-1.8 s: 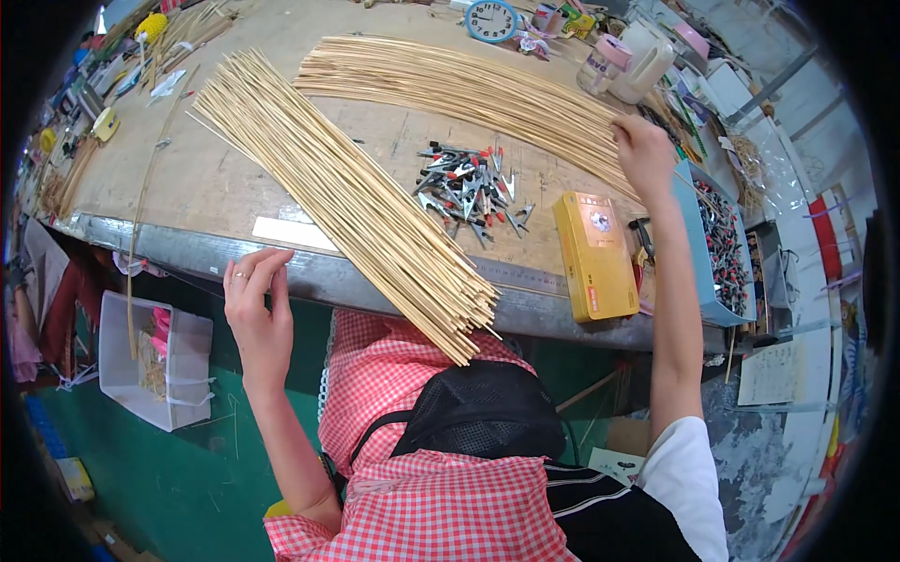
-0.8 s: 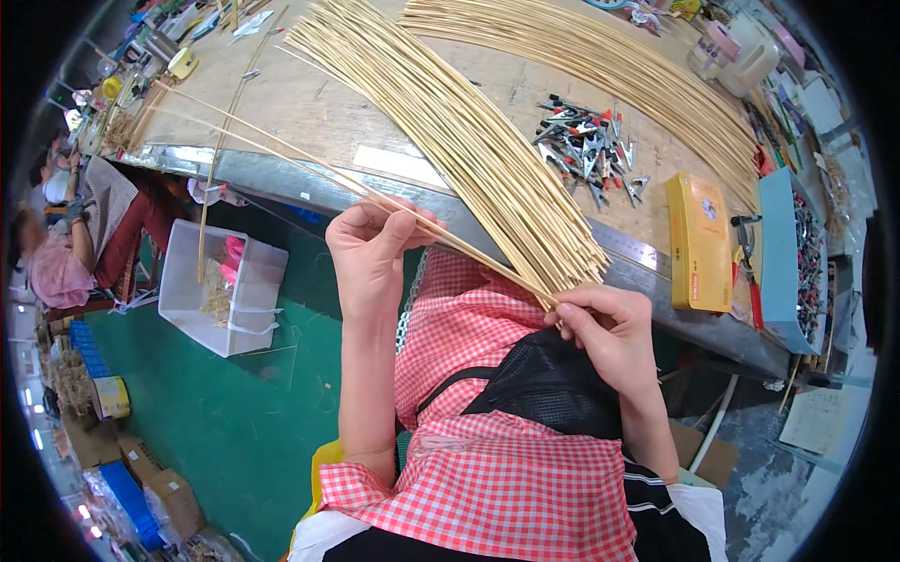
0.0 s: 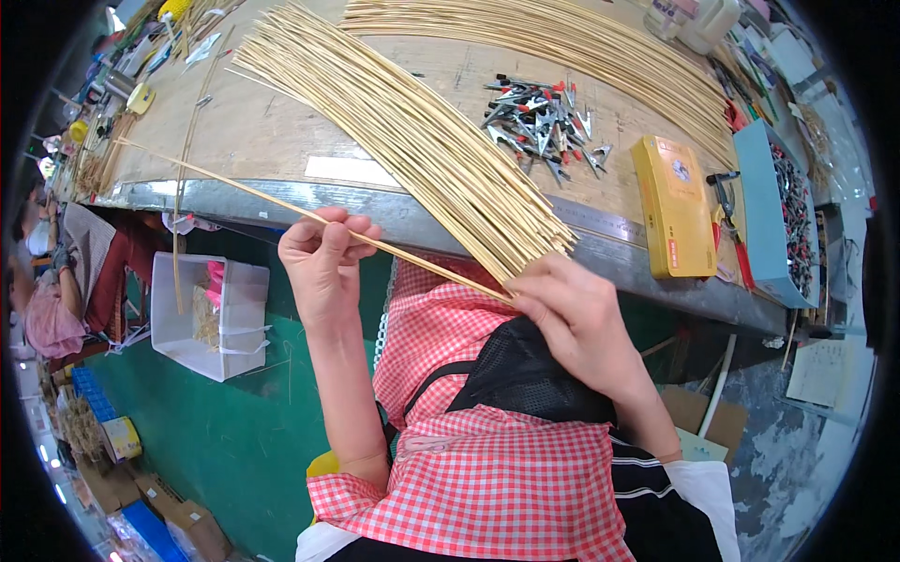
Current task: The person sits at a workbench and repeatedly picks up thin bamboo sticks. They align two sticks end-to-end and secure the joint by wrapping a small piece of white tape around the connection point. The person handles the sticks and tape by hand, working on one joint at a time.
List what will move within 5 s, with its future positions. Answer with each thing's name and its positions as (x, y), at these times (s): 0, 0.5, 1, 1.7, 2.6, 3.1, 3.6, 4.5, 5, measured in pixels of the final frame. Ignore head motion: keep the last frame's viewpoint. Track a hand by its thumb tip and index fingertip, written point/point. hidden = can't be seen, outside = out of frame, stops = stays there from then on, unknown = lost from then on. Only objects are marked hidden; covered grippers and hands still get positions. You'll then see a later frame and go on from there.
large bundle of bamboo sticks: (411, 133) (411, 133) (386, 120) (402, 69) (425, 78) (436, 88) stops
small bunch of thin bamboo sticks: (352, 235) (360, 239) (347, 234) (331, 235) (366, 237) (351, 222) (348, 230) (508, 123) (507, 161)
left hand: (332, 227)/(335, 213) (327, 224)/(328, 215) (323, 220)/(325, 211) (306, 224)/(308, 215) (335, 220)/(335, 211) (337, 216)/(342, 201) (328, 219)/(333, 208) (521, 231)/(522, 196) (490, 223)/(490, 206)
right hand: (523, 303)/(521, 288) (526, 190)/(535, 188) (442, 216)/(468, 131) (549, 165)/(546, 110) (581, 134)/(584, 133) (556, 276)/(560, 270) (534, 311)/(538, 298) (504, 149)/(489, 125) (491, 203)/(488, 182)

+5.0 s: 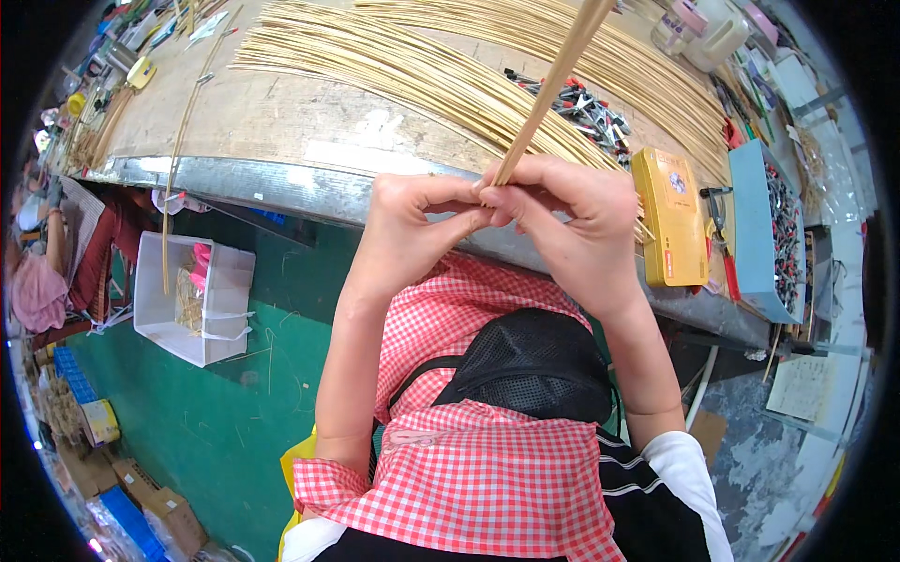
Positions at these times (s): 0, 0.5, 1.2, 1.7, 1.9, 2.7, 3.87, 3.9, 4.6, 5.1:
small bunch of thin bamboo sticks: (513, 157) (526, 160) (541, 165) (563, 162) (587, 164) (561, 138) (510, 142) (512, 139) (535, 167) (551, 179)
small metal spring clip: hidden hidden hidden hidden hidden hidden hidden hidden (530, 211) (512, 226)
left hand: (490, 217)/(492, 200) (493, 218)/(497, 203) (497, 225)/(502, 214) (484, 250)/(481, 239) (484, 263)/(480, 249) (513, 205)/(512, 193) (442, 209)/(449, 206) (442, 209)/(447, 206) (465, 220)/(472, 218) (478, 225)/(485, 220)
right hand: (496, 196)/(495, 176) (503, 196)/(501, 186) (505, 206)/(509, 199) (581, 147)/(569, 132) (592, 153)/(584, 141) (562, 126)/(573, 107) (600, 128)/(595, 119) (596, 127)/(590, 119) (534, 238)/(519, 201) (522, 240)/(512, 224)

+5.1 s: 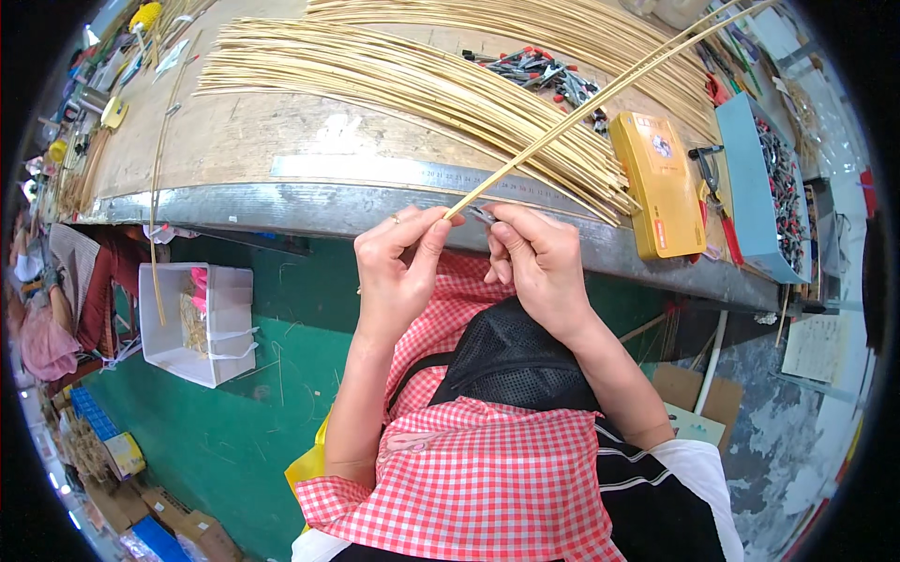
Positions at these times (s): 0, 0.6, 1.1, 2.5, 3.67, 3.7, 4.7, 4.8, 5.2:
small bunch of thin bamboo sticks: (517, 160) (523, 168) (552, 202) (505, 248) (402, 183) (393, 184) (430, 197) (435, 202) (442, 206)
small metal spring clip: (482, 215) (477, 218) (418, 263) (327, 326) hidden hidden hidden hidden hidden
small metal spring clip: hidden hidden hidden hidden (572, 74) (557, 94) (457, 210) stops
left hand: (445, 219)/(453, 212) (451, 225)/(458, 216) (411, 238)/(415, 202) (462, 265)/(478, 260) (392, 207)/(407, 213) (385, 205)/(400, 211) (420, 215)/(431, 221) (426, 219)/(436, 222) (431, 222)/(438, 221)
right hand: (494, 229)/(482, 213) (491, 228)/(479, 217) (533, 203)/(517, 197) (508, 247)/(508, 240) (566, 87)/(570, 84) (556, 91)/(559, 90) (476, 227)/(458, 208) (474, 224)/(459, 208) (474, 230)/(461, 217)

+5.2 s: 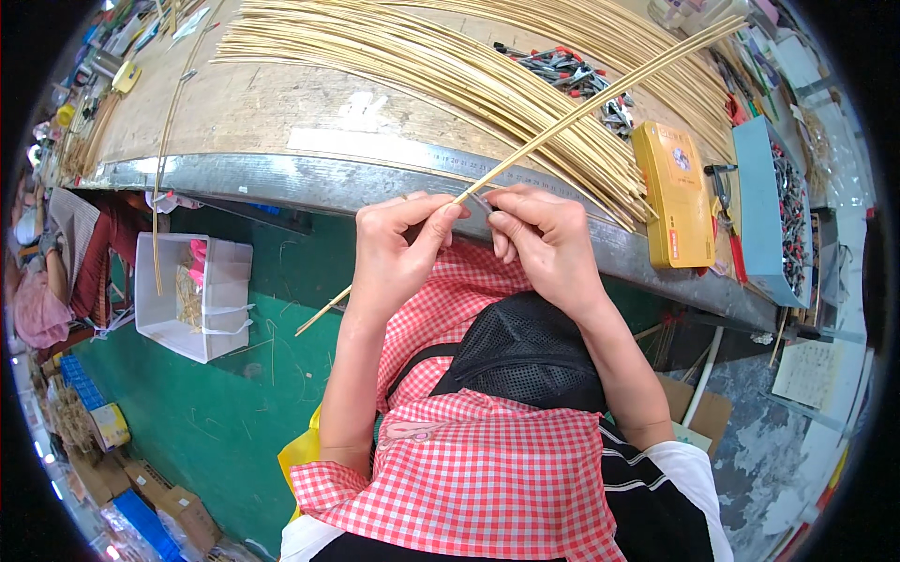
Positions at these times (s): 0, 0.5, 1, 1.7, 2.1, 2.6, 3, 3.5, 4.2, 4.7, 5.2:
small bunch of thin bamboo sticks: (465, 194) (508, 218) (519, 189) (536, 175) (545, 163) (503, 219) (496, 244) (540, 235) (462, 194) (447, 204) (453, 211)
small metal spring clip: hidden hidden (343, 246) (350, 232) (319, 230) (302, 306) (305, 342) (313, 330) (324, 313) (302, 323) (305, 321)
small metal spring clip: (481, 204) (522, 244) (603, 203) (593, 194) (537, 190) (501, 227) hidden hidden hidden hidden hidden
small metal spring clip: hidden hidden hidden hidden hidden hidden hidden hidden (626, 109) (517, 196) (493, 215)
left hand: (454, 209)/(460, 208) (453, 210)/(470, 198) (274, 202)/(279, 182) (354, 219)/(354, 202) (307, 219)/(308, 208) (464, 249)/(467, 203) (472, 253)/(477, 238) (479, 237)/(484, 254) (425, 204)/(432, 220) (435, 203)/(441, 214) (451, 209)/(453, 211)
right hand: (496, 221)/(484, 206) (565, 193)/(553, 190) (660, 171)/(641, 169) (647, 166)/(626, 163) (673, 163)/(641, 153) (535, 208)/(513, 211) (553, 215)/(546, 205) (516, 256)/(508, 231) (643, 86)/(644, 74) (539, 215)/(526, 192) (506, 230)/(485, 209)

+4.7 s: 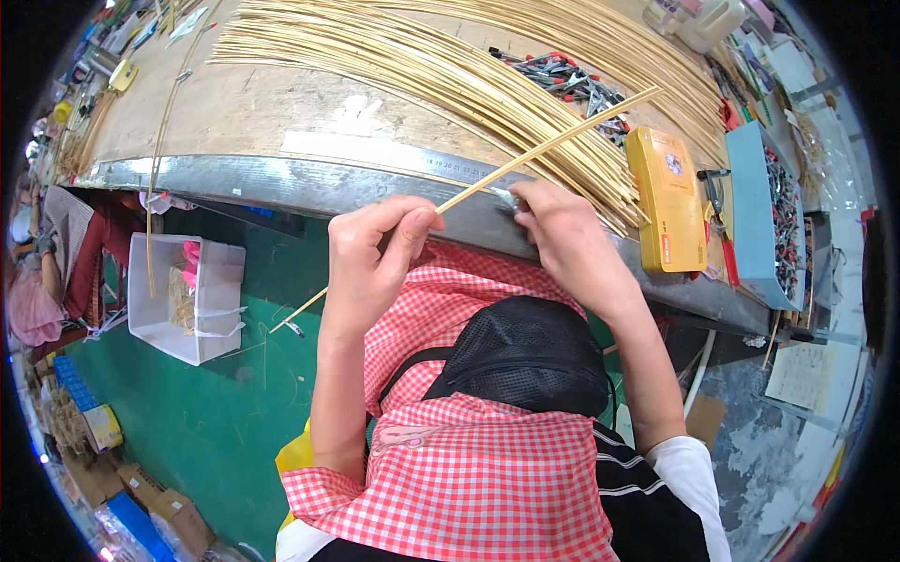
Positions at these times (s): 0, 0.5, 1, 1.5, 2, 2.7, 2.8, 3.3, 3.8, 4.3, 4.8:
small bunch of thin bamboo sticks: (439, 211) (449, 216) (465, 243) (497, 177) (227, 102) (164, 110) (172, 95) (162, 127) stops
small bunch of thin bamboo sticks: hidden hidden hidden hidden hidden hidden hidden hidden (394, 171) (366, 197) (361, 202)
small metal spring clip: (294, 327) (297, 326) (289, 311) (274, 244) (184, 215) (153, 203) (157, 189) (148, 192) hidden hidden hidden
small metal spring clip: hidden hidden hidden (607, 205) (365, 101) (182, 79) (191, 67) (187, 75) stops
small metal spring clip: (509, 201) (486, 220) (512, 257) (739, 208) (466, 31) (205, 27) (216, 17) (210, 24) stops
left hand: (428, 208)/(434, 219) (443, 214)/(445, 216) (467, 237)/(471, 238) (248, 208)/(256, 196) (177, 239)/(175, 233) (137, 227)/(127, 216) (154, 211)/(149, 196) (346, 192)/(359, 170) (381, 201)/(388, 178) (364, 201)/(369, 193) (352, 208)/(358, 193)
right hand: (531, 221)/(518, 198) (498, 236)/(477, 214) (545, 215)/(532, 207) (765, 192)/(751, 183) (736, 190)/(719, 170) (645, 101)/(640, 93) (649, 93)/(647, 83) (661, 73)/(661, 71) (546, 246)/(550, 240) (514, 262)/(518, 256) (513, 268)/(515, 254)

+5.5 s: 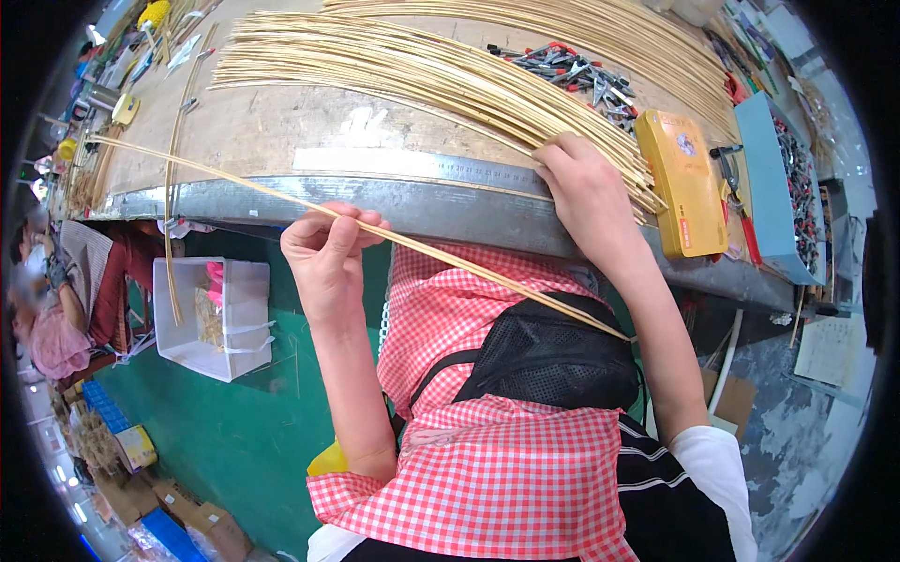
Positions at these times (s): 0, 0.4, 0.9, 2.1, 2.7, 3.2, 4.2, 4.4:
small bunch of thin bamboo sticks: (368, 228) (371, 224) (368, 212) (322, 238) (512, 125) (522, 141) (526, 138) (544, 137)
left hand: (344, 218)/(349, 217) (352, 214)/(359, 210) (342, 209)/(348, 197) (284, 244)/(289, 207) (500, 192)/(501, 171) (498, 208)/(501, 188) (505, 191)/(506, 172) (502, 197)/(505, 175)
right hand: (551, 173)/(552, 167) (561, 172)/(562, 165) (541, 260)/(548, 258) (500, 295)/(500, 286) (521, 139)/(520, 112) (523, 174)/(521, 154) (530, 164)/(530, 152) (536, 156)/(541, 148)

